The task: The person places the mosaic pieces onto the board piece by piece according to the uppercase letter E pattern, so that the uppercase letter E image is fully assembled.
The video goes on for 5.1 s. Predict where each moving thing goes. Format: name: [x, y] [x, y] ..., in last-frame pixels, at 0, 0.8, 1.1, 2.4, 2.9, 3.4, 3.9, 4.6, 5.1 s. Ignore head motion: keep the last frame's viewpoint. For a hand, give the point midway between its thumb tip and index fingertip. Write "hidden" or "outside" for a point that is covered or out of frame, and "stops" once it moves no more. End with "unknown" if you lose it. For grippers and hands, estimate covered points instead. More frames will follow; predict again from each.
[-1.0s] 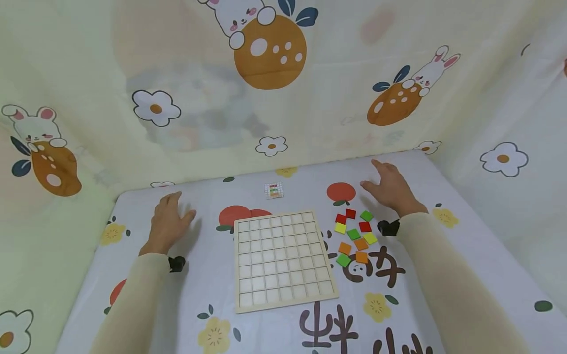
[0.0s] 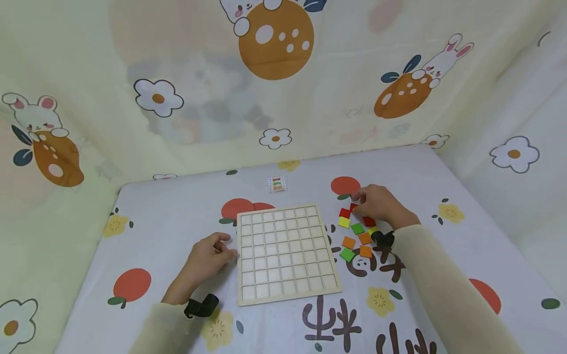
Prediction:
red square tile: [353, 207] [353, 206] [349, 203] [317, 209] [299, 218] [294, 221] stops
left hand: [244, 242] [252, 250] [252, 251] stops
right hand: [360, 206] [359, 204] [354, 201] [327, 211] [309, 218] [304, 221] stops

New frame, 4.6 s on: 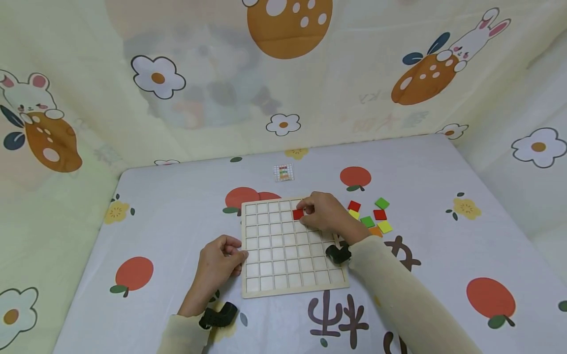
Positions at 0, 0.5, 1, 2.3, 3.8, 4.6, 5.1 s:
red square tile: [354, 206] [354, 206] hidden [353, 206] [332, 205] [302, 211] [293, 212]
right hand: [308, 214] [308, 214] [323, 206] [357, 207] [340, 206] [310, 212] [302, 214]

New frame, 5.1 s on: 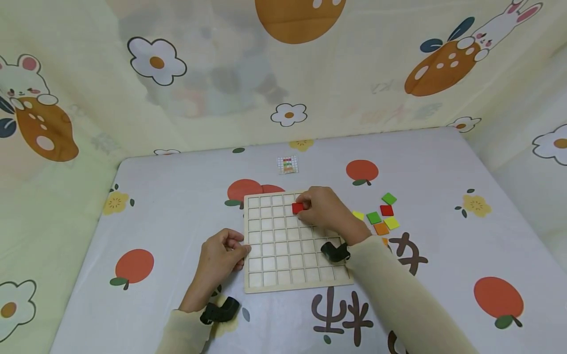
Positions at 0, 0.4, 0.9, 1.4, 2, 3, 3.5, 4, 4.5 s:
right hand: [307, 209] [302, 209] [299, 209] [298, 209] [298, 209] [353, 201] [389, 204] [392, 208] [390, 209]

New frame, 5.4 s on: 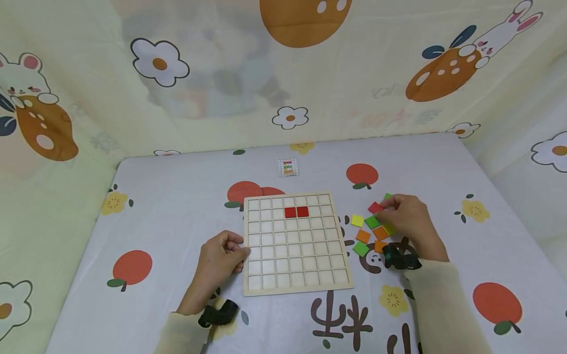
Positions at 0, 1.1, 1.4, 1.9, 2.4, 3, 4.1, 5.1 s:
red square tile: [376, 208] [331, 202] [309, 204] [289, 207] [280, 210] stops
right hand: [384, 210] [342, 199] [322, 202] [302, 203] [292, 205] [291, 206] [327, 205] [358, 221]

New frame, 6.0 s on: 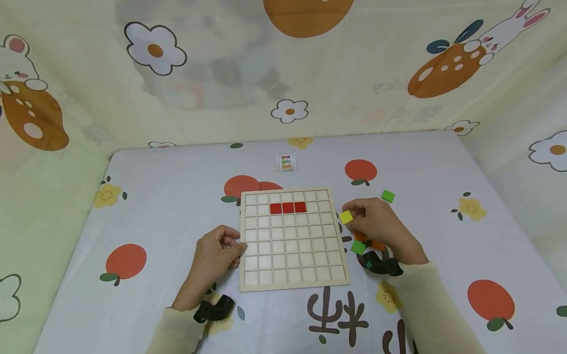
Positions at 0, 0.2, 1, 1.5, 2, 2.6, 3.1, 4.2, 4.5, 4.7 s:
yellow square tile: [346, 216] [345, 216] [310, 216] [287, 218] [280, 219] stops
right hand: [352, 216] [353, 217] [319, 218] [296, 220] [290, 221] [288, 221] [287, 221] [376, 212] [377, 216] [372, 218]

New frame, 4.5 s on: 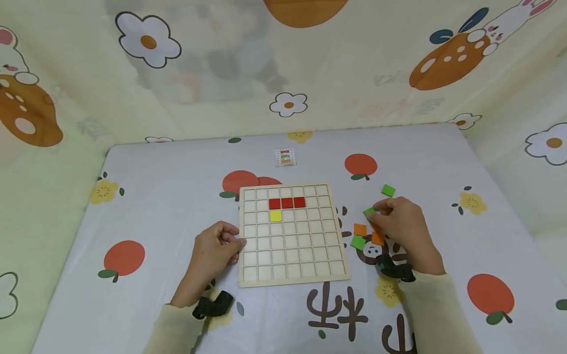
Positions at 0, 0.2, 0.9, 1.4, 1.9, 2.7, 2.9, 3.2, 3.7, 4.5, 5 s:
green square tile: [369, 212] [366, 212] [351, 211] [346, 213] [346, 212] [302, 223] [293, 224] [284, 226] [280, 227] stops
right hand: [377, 212] [372, 213] [356, 210] [354, 213] [353, 213] [310, 223] [301, 225] [292, 226] [288, 227] stops

